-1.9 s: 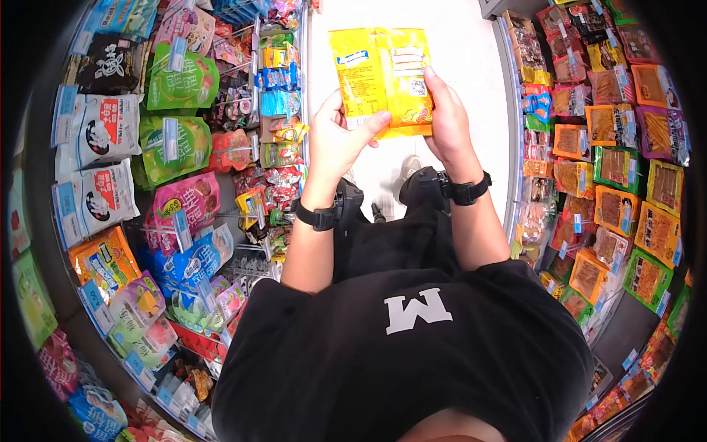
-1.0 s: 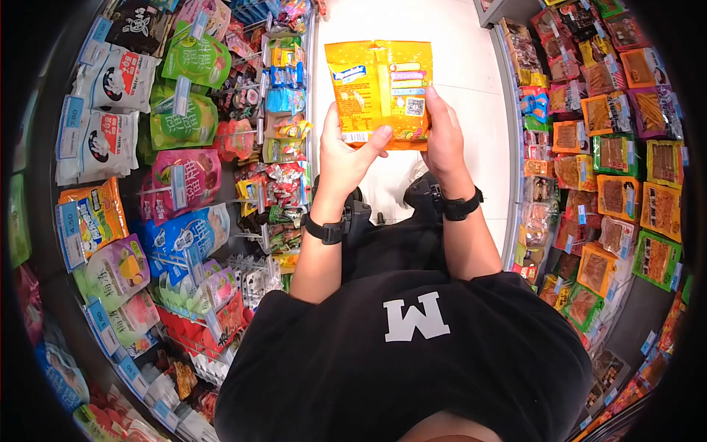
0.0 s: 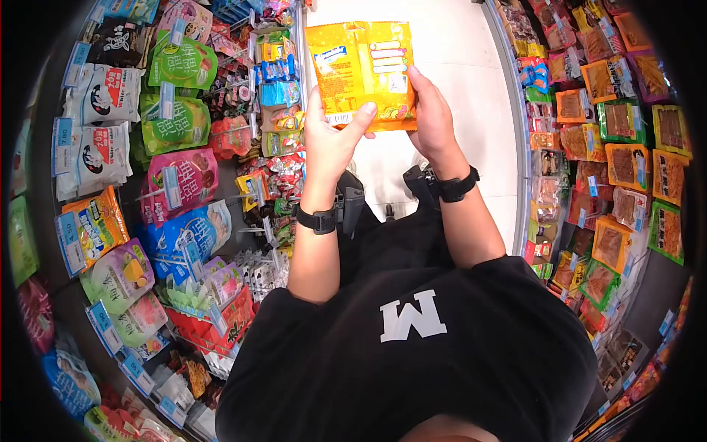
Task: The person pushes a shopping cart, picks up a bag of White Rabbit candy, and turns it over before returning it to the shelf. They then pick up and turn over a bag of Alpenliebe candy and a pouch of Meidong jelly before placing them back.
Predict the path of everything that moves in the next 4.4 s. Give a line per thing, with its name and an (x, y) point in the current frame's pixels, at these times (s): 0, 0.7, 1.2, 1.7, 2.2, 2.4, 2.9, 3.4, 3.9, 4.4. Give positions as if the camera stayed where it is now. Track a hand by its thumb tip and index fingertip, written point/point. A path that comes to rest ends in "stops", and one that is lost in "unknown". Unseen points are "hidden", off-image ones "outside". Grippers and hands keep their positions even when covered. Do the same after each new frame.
orange Alpenliebe candy bag: (362, 76) (326, 66) (335, 50) (324, 25) (203, 67) (141, 126) (111, 233) (91, 239) stops
left hand: (373, 103)/(349, 78) (341, 92)/(322, 76) (322, 69)/(307, 57) (304, 39)/(301, 42) (193, 95)/(203, 96) (138, 149)/(145, 148) (104, 258)/(109, 251) (88, 266)/(91, 260) (85, 260)/(91, 255) (79, 254)/(87, 251)
right hand: (415, 69)/(384, 66) (347, 75)/(362, 60) (350, 43)/(344, 44) (336, 9)/(334, 5) (192, 38)/(195, 48) (127, 96)/(133, 106) (93, 216)/(95, 216) (78, 223)/(78, 222) (75, 218)/(76, 218) (71, 221)/(77, 221)

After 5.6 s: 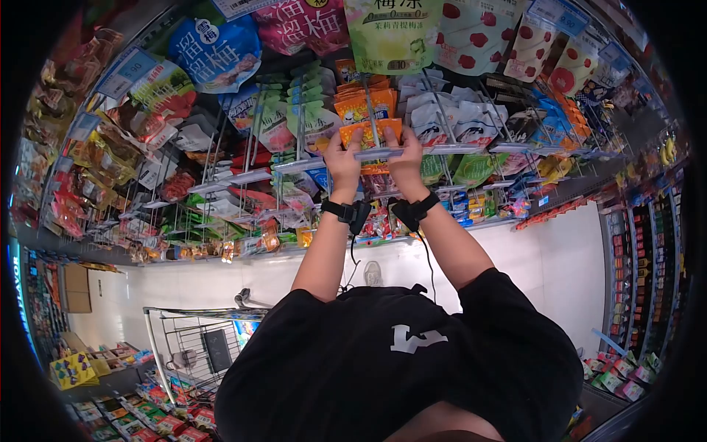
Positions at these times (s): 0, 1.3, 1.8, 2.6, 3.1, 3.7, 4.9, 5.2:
orange Alpenliebe candy bag: (372, 145) (376, 153) (369, 126) stops
metal shopping cart: (204, 349) (204, 349) (204, 349) (204, 349) (204, 349) (204, 349) (230, 383) (234, 377)
left hand: (360, 130)/(358, 130) (366, 139)/(361, 138) (359, 115)/(355, 114) (326, 272)/(324, 273) (363, 396)/(368, 399) (379, 415)/(383, 414) (311, 393)/(319, 393) (311, 394)/(324, 398)
right hand: (388, 130)/(392, 133) (383, 138)/(384, 138) (377, 117)/(384, 118) (432, 218)/(430, 214) (402, 261)/(402, 259) (356, 311)/(360, 310) (299, 324)/(295, 317) (295, 320)/(297, 318)

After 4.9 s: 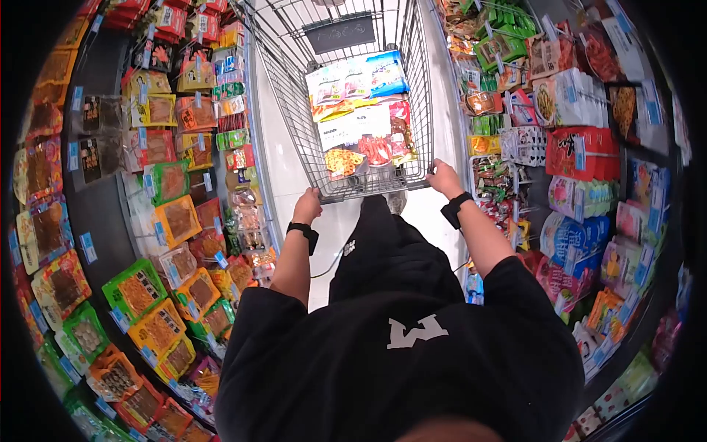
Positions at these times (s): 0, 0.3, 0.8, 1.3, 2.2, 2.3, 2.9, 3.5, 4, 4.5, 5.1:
green and pink Meidong jelly pouch: (326, 88) (326, 88) (326, 88) (327, 80) (339, 108) (343, 108) (386, 110) (421, 93) (445, 94) (417, 113) (394, 123)
metal shopping cart: (351, 94) (355, 98) (341, 65) stops
left hand: (318, 188)/(318, 197) (318, 191)/(314, 208) (329, 105)/(333, 108) (323, 95)/(311, 97) (337, 121)/(330, 117) (339, 117)/(335, 115) (365, 110)/(374, 104) (401, 112)/(405, 89) (401, 178)/(421, 105) (353, 217)/(400, 163) (439, 252)/(384, 163)
right hand: (428, 176)/(434, 168) (438, 176)/(438, 176) (368, 100)/(368, 106) (340, 103)/(337, 95) (348, 104)/(347, 105) (353, 108)/(352, 106) (408, 104)/(401, 104) (471, 93)/(455, 99) (553, 127)/(517, 127) (519, 143)/(481, 148) (487, 147)/(461, 167)

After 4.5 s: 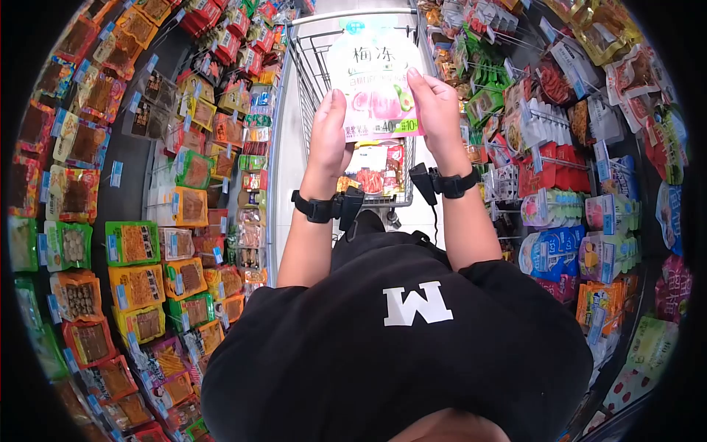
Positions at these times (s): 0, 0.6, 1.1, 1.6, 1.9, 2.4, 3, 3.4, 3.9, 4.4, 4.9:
green and pink Meidong jelly pouch: (376, 81) (365, 87) (354, 85) (345, 76) (369, 72) (362, 71) (362, 59) (369, 49) (378, 49) (403, 32) (416, 20)
left hand: (337, 91)/(360, 82) (378, 120)/(354, 86) (366, 116)/(345, 85) (350, 105)/(333, 82) (382, 123)/(373, 84) (340, 73)/(340, 68) (350, 54)/(354, 54) (357, 47)/(361, 45) (372, 55)/(375, 50) (381, 33)/(394, 40) (391, 16)/(406, 22)
right hand: (412, 72)/(399, 81) (399, 78)/(394, 97) (384, 84)/(378, 88) (380, 85)/(384, 76) (365, 83)/(360, 75) (378, 73)/(374, 64) (374, 47)/(374, 49) (378, 38)/(380, 38) (396, 44)/(396, 42) (423, 24)/(421, 22) (441, 21)/(436, 24)

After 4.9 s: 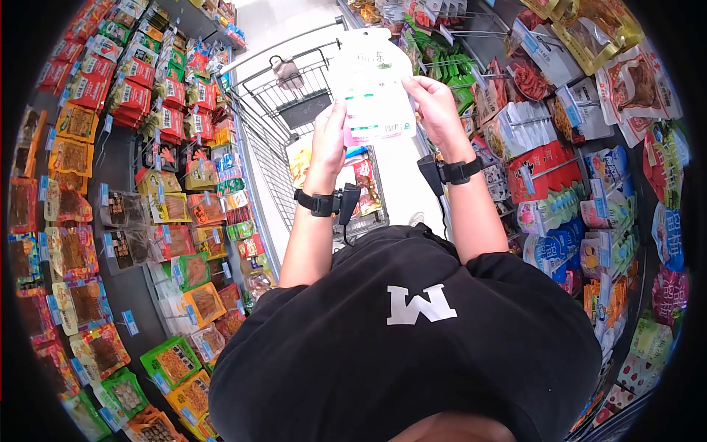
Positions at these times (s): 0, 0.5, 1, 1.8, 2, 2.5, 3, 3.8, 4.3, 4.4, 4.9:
green and pink Meidong jelly pouch: (372, 88) (380, 86) (379, 87) (380, 98) (378, 100) (368, 111) (349, 138) (423, 163) (516, 202) (529, 211) (555, 242)
left hand: (341, 99)/(360, 97) (341, 97)/(365, 95) (339, 100)/(365, 97) (339, 108)/(364, 104) (337, 109)/(363, 104) (326, 121)/(354, 116) (310, 141)/(339, 140) (389, 154)/(413, 160) (499, 195)/(509, 202) (517, 205)/(524, 210) (549, 237)/(551, 237)
right hand: (405, 82)/(398, 85) (414, 80)/(408, 86) (417, 80)/(411, 89) (414, 89)/(406, 95) (415, 90)/(405, 92) (406, 100)/(395, 103) (386, 125)/(379, 129) (460, 162)/(446, 167) (542, 203)/(527, 199) (553, 213)/(538, 209) (573, 244)/(560, 241)

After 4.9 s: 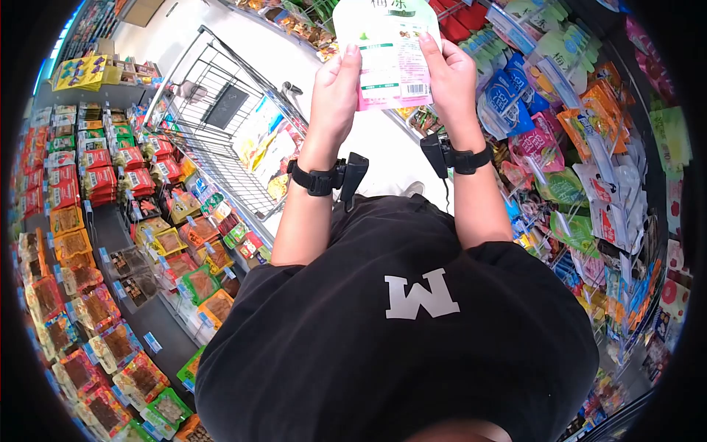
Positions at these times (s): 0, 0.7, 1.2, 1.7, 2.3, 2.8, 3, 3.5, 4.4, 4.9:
green and pink Meidong jelly pouch: (390, 50) (414, 54) (383, 79) (413, 57) (485, 86) (508, 101) (507, 95) (495, 57) (498, 46) (523, 27)
left hand: (351, 46)/(377, 48) (382, 57)/(407, 60) (358, 88)/(378, 86) (399, 84)/(404, 77) (458, 80)/(463, 65) (505, 76)/(508, 79) (502, 74)/(501, 79) (497, 39)/(496, 41) (499, 30)/(497, 31) (520, 12)/(515, 19)
right hand: (424, 37)/(414, 48) (454, 52)/(442, 59) (419, 82)/(412, 83) (433, 76)/(475, 77) (498, 91)/(507, 87) (523, 102)/(522, 96) (534, 94)/(526, 92) (513, 54)/(516, 57) (522, 40)/(520, 49) (541, 23)/(542, 38)

